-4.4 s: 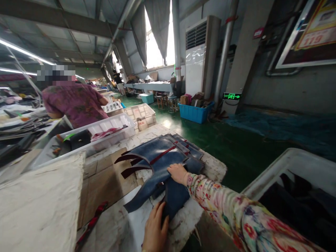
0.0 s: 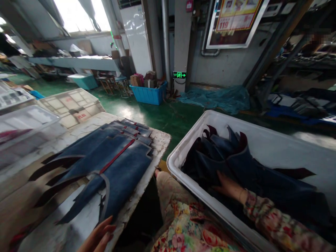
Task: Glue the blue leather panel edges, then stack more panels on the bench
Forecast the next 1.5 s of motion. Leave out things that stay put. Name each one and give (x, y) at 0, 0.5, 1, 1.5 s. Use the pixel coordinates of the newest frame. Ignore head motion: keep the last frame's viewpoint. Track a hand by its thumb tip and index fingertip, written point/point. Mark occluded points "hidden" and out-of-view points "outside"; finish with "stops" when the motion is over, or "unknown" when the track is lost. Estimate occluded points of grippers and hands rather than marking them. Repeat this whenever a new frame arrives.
blue leather panel with red seam: (247, 172) (207, 137) (97, 41) hidden

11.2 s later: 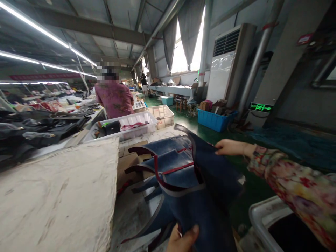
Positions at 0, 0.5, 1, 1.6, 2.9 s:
blue leather panel with red seam: (205, 183) (172, 158) (173, 158) (171, 155) (166, 156)
left hand: (193, 217)/(191, 206) (168, 192)/(167, 187) (161, 195)/(167, 176) (154, 185)/(163, 172) (157, 179)/(163, 171)
right hand: (215, 154)/(215, 156) (179, 170)/(176, 162) (194, 165)/(194, 159) (191, 163)/(185, 160) (187, 156)/(188, 157)

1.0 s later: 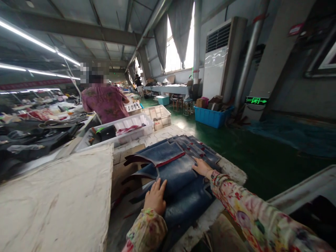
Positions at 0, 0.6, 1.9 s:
blue leather panel with red seam: (171, 162) (169, 159) (164, 159)
left hand: (160, 203)/(166, 181) (152, 192)/(161, 177) (155, 186)/(162, 175)
right hand: (193, 166)/(193, 160) (190, 164)/(184, 162) (186, 158)/(187, 158)

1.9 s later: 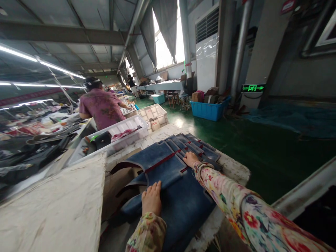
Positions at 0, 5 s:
left hand: (153, 195)/(159, 182) (166, 238)/(171, 231)
right hand: (184, 159)/(186, 158) (179, 172)/(175, 166)

